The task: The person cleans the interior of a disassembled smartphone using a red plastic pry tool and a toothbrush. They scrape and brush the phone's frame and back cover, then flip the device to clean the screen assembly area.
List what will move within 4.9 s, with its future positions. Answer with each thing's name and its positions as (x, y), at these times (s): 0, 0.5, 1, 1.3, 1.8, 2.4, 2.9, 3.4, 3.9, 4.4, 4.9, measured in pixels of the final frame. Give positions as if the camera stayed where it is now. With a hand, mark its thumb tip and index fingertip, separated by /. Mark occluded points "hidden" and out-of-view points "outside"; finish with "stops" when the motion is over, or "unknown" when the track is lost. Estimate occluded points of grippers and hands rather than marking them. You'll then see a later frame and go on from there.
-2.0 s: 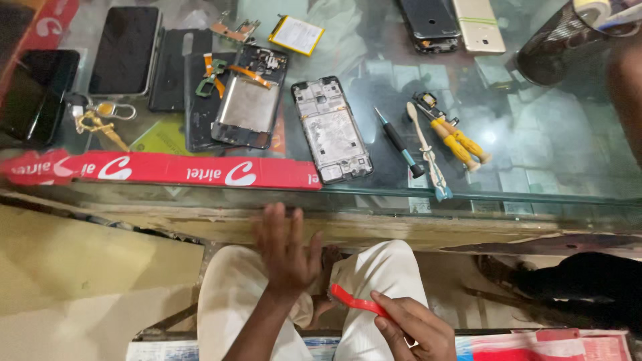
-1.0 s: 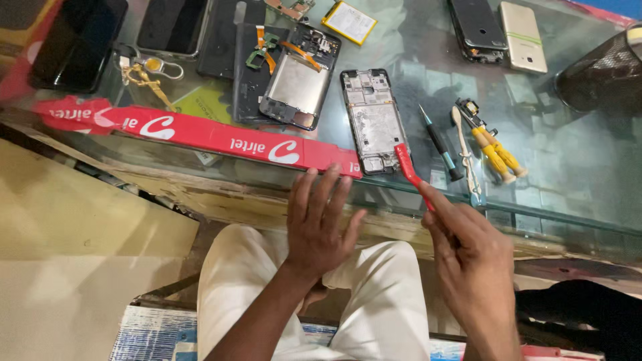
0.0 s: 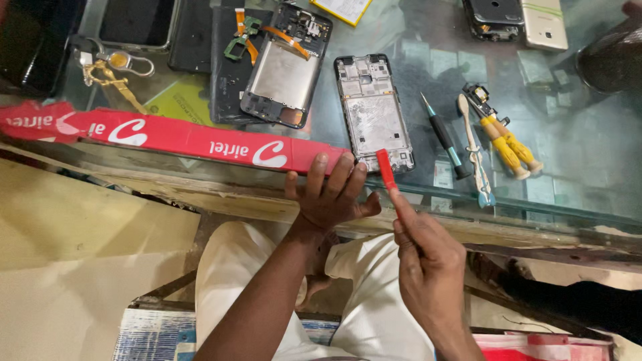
red toothbrush: (389, 180) (395, 180) (396, 179) (396, 180) (382, 187) (397, 176) (388, 169) (399, 162) (394, 165) (380, 170) (380, 171)
right hand: (399, 221)/(398, 185) (403, 219)/(404, 183) (404, 220)/(405, 183) (403, 221)/(402, 185) (397, 226)/(397, 188) (409, 213)/(412, 179) (402, 209)/(400, 176) (410, 204)/(408, 171) (405, 210)/(402, 169) (394, 209)/(392, 173) (395, 212)/(394, 177)

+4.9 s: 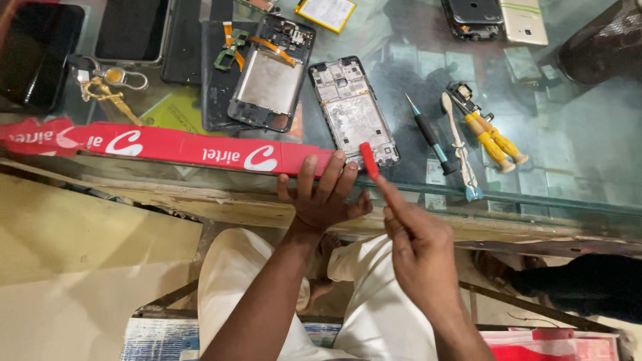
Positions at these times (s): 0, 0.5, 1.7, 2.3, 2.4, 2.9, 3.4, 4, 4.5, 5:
red toothbrush: (372, 170) (383, 171) (401, 158) (380, 176) (393, 170) (381, 169) (376, 175) (388, 167) (378, 172) (369, 172)
right hand: (389, 210)/(386, 176) (400, 212)/(394, 176) (406, 201)/(406, 166) (396, 215)/(393, 181) (406, 212)/(403, 177) (396, 207)/(395, 174) (392, 214)/(390, 179) (401, 207)/(400, 172) (393, 212)/(391, 178) (386, 212)/(383, 174)

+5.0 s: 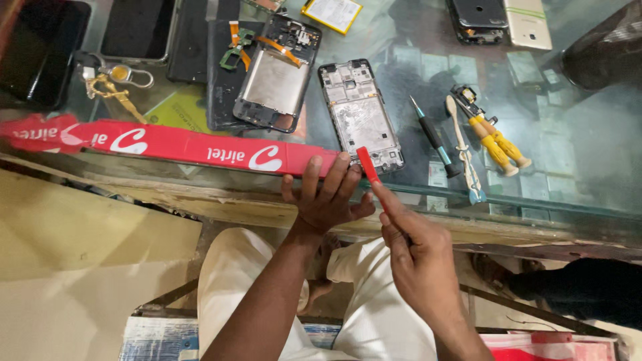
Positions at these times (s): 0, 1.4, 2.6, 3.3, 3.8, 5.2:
red toothbrush: (371, 173) (340, 106) (357, 131) (355, 132) (347, 104) (356, 102)
right hand: (388, 213)/(385, 176) (370, 154)/(346, 104) (397, 155)/(360, 127) (404, 157)/(364, 137) (390, 123)/(359, 100) (377, 136)/(366, 110)

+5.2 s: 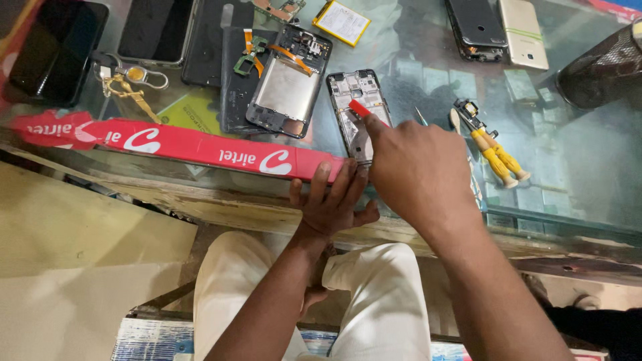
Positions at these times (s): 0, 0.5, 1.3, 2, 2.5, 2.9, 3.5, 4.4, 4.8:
red toothbrush: (362, 111) (357, 112) (355, 113) (367, 136) (360, 109) (357, 119) (369, 115) (380, 163) (413, 227)
right hand: (381, 145)/(371, 120) (381, 144)/(368, 122) (377, 147)/(368, 121) (400, 177)/(375, 142) (385, 157)/(372, 113) (383, 162)/(365, 123) (389, 138)/(381, 112) (399, 192)/(391, 159) (417, 253)/(422, 223)

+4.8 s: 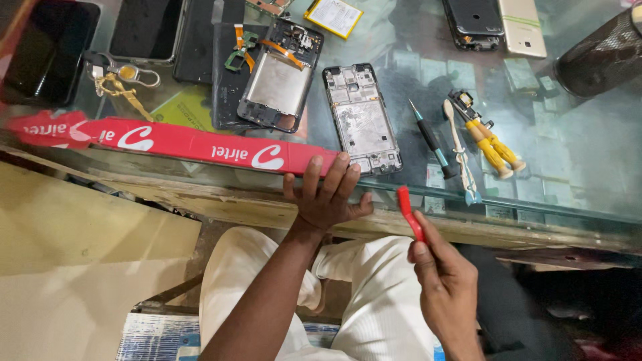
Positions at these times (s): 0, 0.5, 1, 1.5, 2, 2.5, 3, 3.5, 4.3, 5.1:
red toothbrush: (411, 220) (412, 231) (389, 179) (356, 117) (366, 130) (353, 108) (360, 130) (358, 107) (377, 126) (381, 120)
left hand: (369, 189)/(355, 164) (367, 189)/(355, 164) (368, 184)/(361, 159) (374, 184)/(364, 153) (380, 184)/(370, 153) (378, 185)/(367, 154) (377, 186)/(368, 157) (380, 186)/(369, 158) stops
right hand: (415, 245)/(420, 216) (419, 258)/(423, 229) (400, 209)/(400, 176) (383, 154)/(369, 122) (401, 156)/(376, 136) (388, 146)/(367, 110) (389, 148)/(363, 132) (405, 118)/(373, 105) (407, 145)/(384, 132) (401, 135)/(391, 118)

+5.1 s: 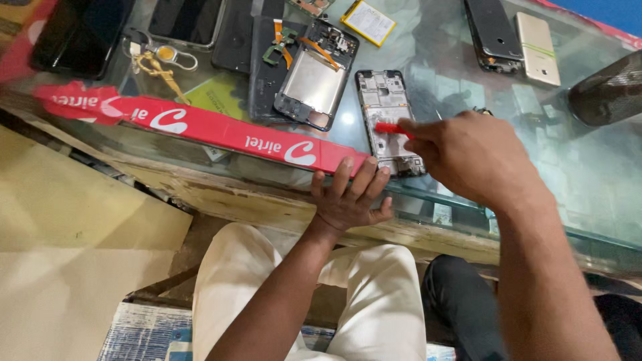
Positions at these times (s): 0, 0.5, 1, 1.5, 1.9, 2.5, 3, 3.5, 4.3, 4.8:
red toothbrush: (397, 129) (389, 122) (391, 128) (391, 115) (386, 124) (403, 112) (391, 121) (393, 146) (393, 308) (412, 299)
left hand: (389, 196)/(385, 167) (386, 195)/(381, 166) (387, 195)/(382, 166) (388, 196)/(384, 168) (388, 195)/(384, 167) (387, 192)/(384, 166) (386, 193)/(382, 164) (384, 192)/(379, 164) (315, 269)/(311, 244) (338, 281)/(339, 279)
right hand: (416, 146)/(407, 129) (410, 133)/(400, 120) (405, 142)/(400, 138) (401, 128)/(395, 118) (398, 137)/(393, 129) (419, 127)/(413, 115) (407, 135)/(400, 132) (404, 155)/(392, 149) (399, 320)/(393, 301) (431, 298)/(395, 274)

